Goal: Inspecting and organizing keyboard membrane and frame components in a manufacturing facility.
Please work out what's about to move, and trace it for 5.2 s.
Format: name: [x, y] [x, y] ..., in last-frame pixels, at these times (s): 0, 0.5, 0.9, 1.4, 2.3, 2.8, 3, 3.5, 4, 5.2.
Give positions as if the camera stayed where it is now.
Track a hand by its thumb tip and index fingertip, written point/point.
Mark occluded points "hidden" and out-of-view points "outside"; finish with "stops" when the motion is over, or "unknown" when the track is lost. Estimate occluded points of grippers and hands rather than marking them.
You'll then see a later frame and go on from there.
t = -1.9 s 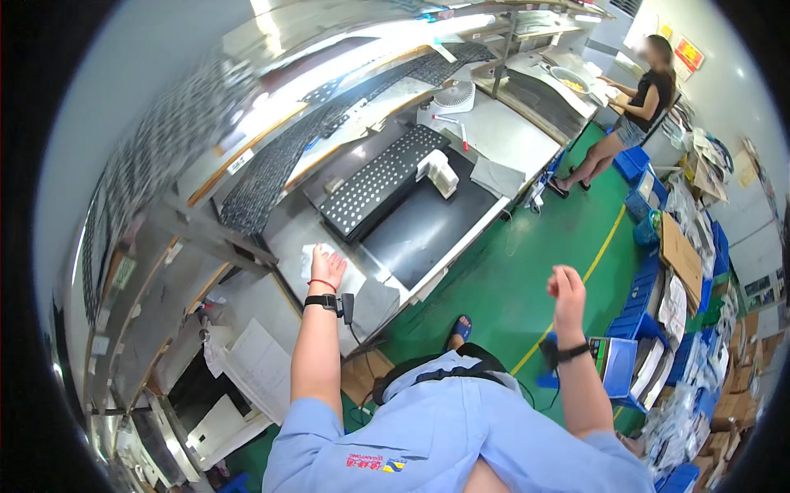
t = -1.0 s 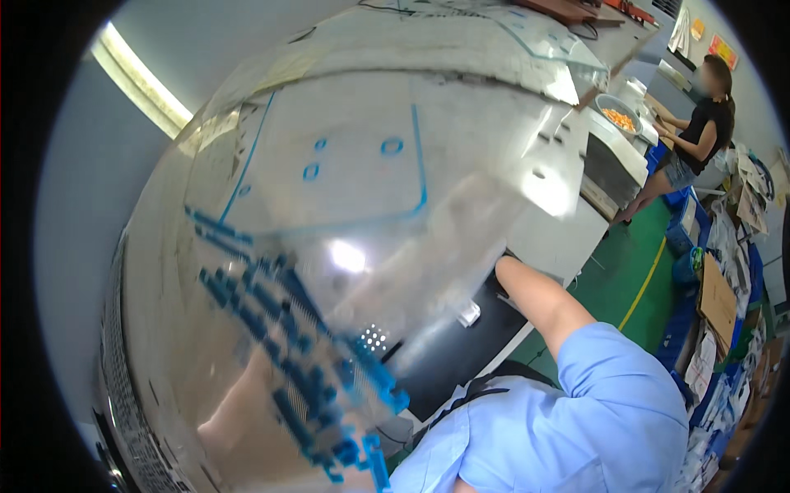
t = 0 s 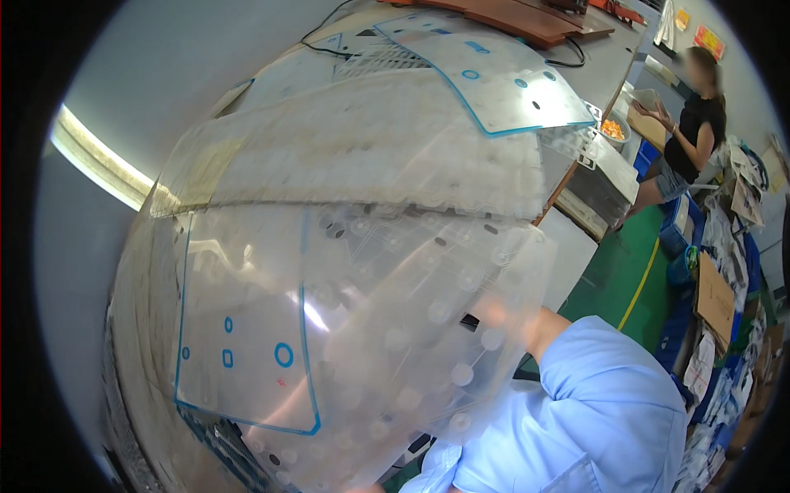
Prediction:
stack of black dotted keyboard membranes: hidden hidden hidden [408, 379] [483, 432] [617, 468] [638, 469] [652, 468] [633, 457] [640, 456]

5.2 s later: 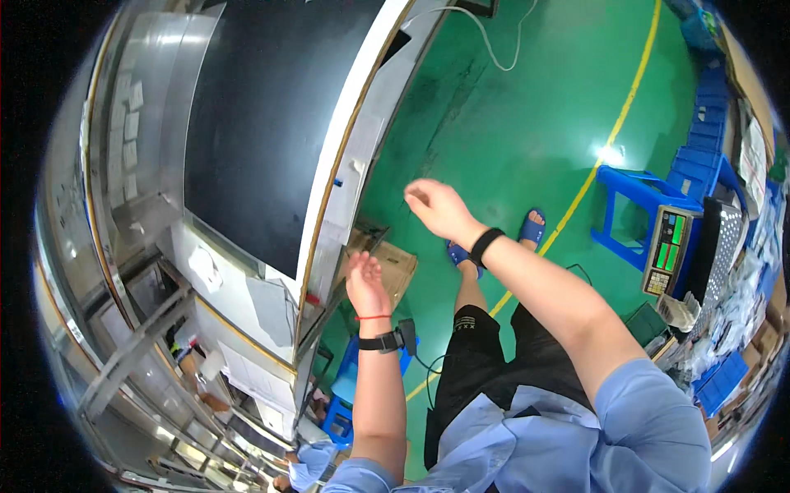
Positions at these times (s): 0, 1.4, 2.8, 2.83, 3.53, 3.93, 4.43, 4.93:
white spiral notepad: [347, 197] [501, 310] hidden hidden outside outside outside outside
blue and black pen: [338, 182] [593, 307] outside outside outside outside outside outside
left hand: [355, 262]/[357, 251] [450, 327]/[449, 306] unknown
right hand: [410, 198]/[411, 195] [539, 343]/[579, 304] outside outside outside outside outside outside

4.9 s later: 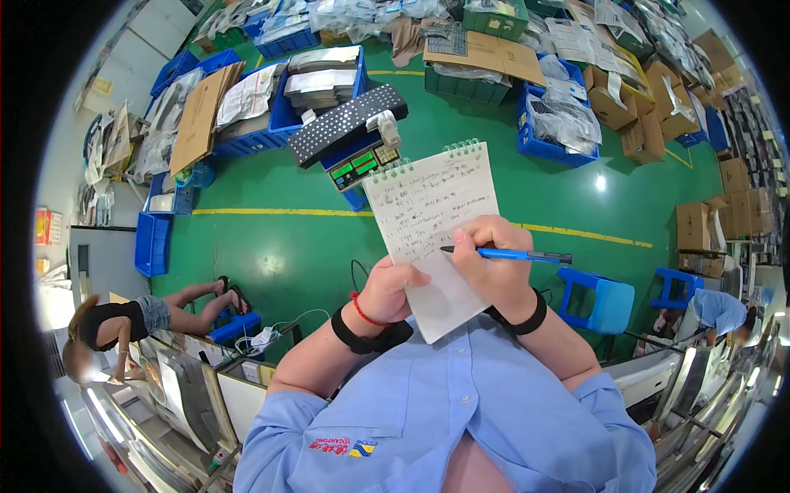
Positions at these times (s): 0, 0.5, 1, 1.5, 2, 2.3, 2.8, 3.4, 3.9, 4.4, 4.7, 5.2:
white spiral notepad: [436, 240] [437, 246] [438, 254] [438, 256] [436, 255] [437, 257] [439, 257] [438, 253] [411, 243] [354, 194] [371, 252] [423, 385]
blue and black pen: [506, 254] [510, 260] [510, 269] [510, 269] [518, 270] [525, 269] [539, 278] [526, 284] [425, 270] [370, 218] [384, 269] [433, 384]
left hand: [420, 279]/[448, 236] [423, 283]/[449, 239] [424, 291]/[451, 246] [424, 293]/[452, 247] [422, 293]/[448, 247] [421, 294]/[448, 246] [418, 291]/[444, 246] [415, 282]/[442, 243] [385, 261]/[412, 228] [365, 227]/[354, 206] [387, 270]/[372, 267] [426, 389]/[437, 386]
right hand: [454, 236]/[473, 252] [461, 240]/[479, 257] [463, 251]/[479, 266] [461, 255]/[478, 267] [468, 251]/[488, 268] [478, 248]/[496, 265] [494, 254]/[507, 266] [474, 272]/[487, 264] [460, 249]/[465, 207] [409, 205]/[399, 174] [416, 228]/[392, 217] [420, 232]/[411, 230]

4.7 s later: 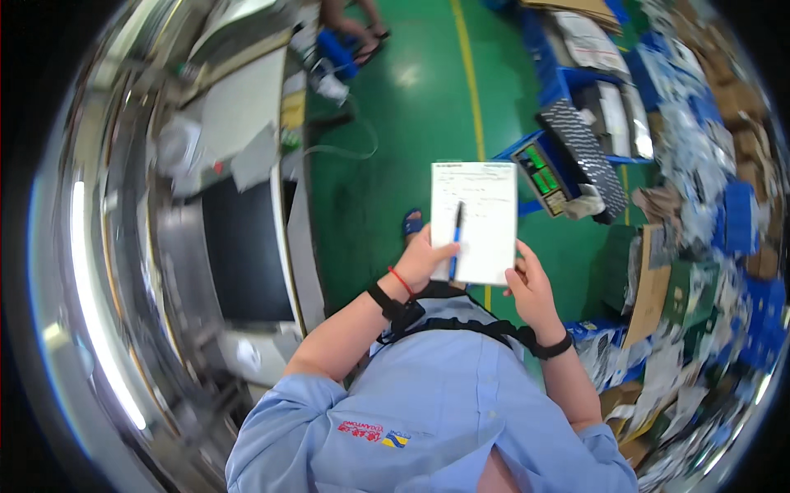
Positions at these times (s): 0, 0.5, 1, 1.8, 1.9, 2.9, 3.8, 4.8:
stack of black dotted keyboard membranes: [583, 158] [583, 158] [583, 158] [579, 162] [582, 164] [622, 225] outside outside
white spiral notepad: [474, 222] [318, 273] hidden hidden hidden hidden hidden hidden
blue and black pen: [457, 239] [322, 283] hidden hidden hidden hidden hidden hidden
left hand: [458, 245]/[456, 222] [316, 278]/[321, 287] [311, 238]/[315, 247] [524, 89]/[520, 104] [525, 90]/[523, 106] [585, 129]/[581, 152] [613, 462]/[595, 465] outside
right hand: [509, 274]/[516, 244] [496, 265]/[495, 253] [533, 245]/[532, 239] [607, 233]/[595, 231] [608, 228]/[595, 224] [623, 284]/[599, 275] outside outside

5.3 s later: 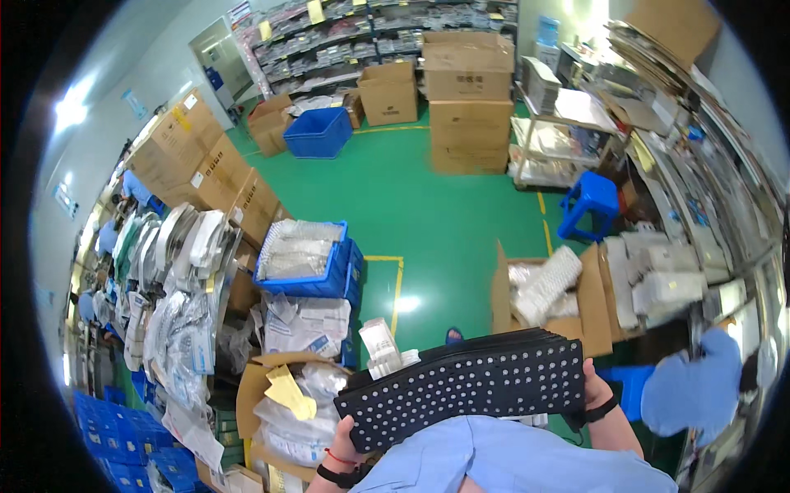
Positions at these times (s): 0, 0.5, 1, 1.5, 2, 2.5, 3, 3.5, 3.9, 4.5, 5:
stack of black dotted keyboard membranes: [462, 386] [375, 191] [340, 114] [305, 99] [265, 93] [229, 104] [199, 121] [171, 144] [152, 163] [133, 189] [119, 212]
left hand: [348, 419]/[373, 403] [310, 239]/[327, 242] [294, 135]/[305, 142] [273, 129]/[282, 134] [241, 108]/[248, 113] [218, 117]/[223, 122] [186, 133]/[191, 138] [166, 154]/[170, 159] [146, 175]/[150, 178] [135, 190]/[138, 195] [124, 208]/[126, 212]
right hand: [591, 359]/[547, 363] [445, 140]/[434, 163] [391, 84]/[384, 98] [328, 69]/[326, 81] [289, 69]/[287, 80] [239, 85]/[239, 95] [209, 102]/[208, 110] [174, 129]/[176, 136] [156, 146]/[158, 153] [129, 182]/[132, 188] [111, 212]/[115, 217]

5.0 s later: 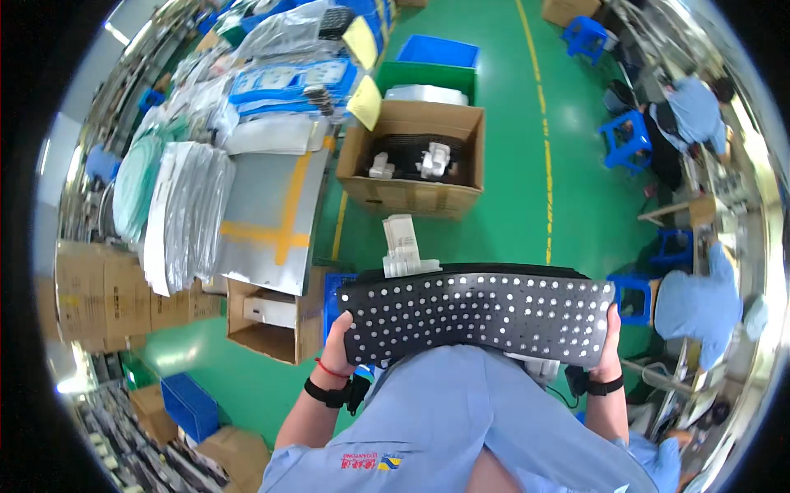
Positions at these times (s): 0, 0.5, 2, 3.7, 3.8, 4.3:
stack of black dotted keyboard membranes: [478, 316] [338, 202] [284, 230] [267, 219] [264, 218] [273, 217]
left hand: [346, 317]/[375, 307] [261, 298]/[280, 284] [228, 305]/[246, 289] [288, 207]/[307, 191] [276, 226]/[290, 209] [266, 245]/[272, 235]
right hand: [617, 306]/[580, 296] [394, 103]/[379, 136] [319, 206]/[335, 210] [307, 201]/[311, 199] [303, 198]/[306, 197] [322, 212]/[319, 203]

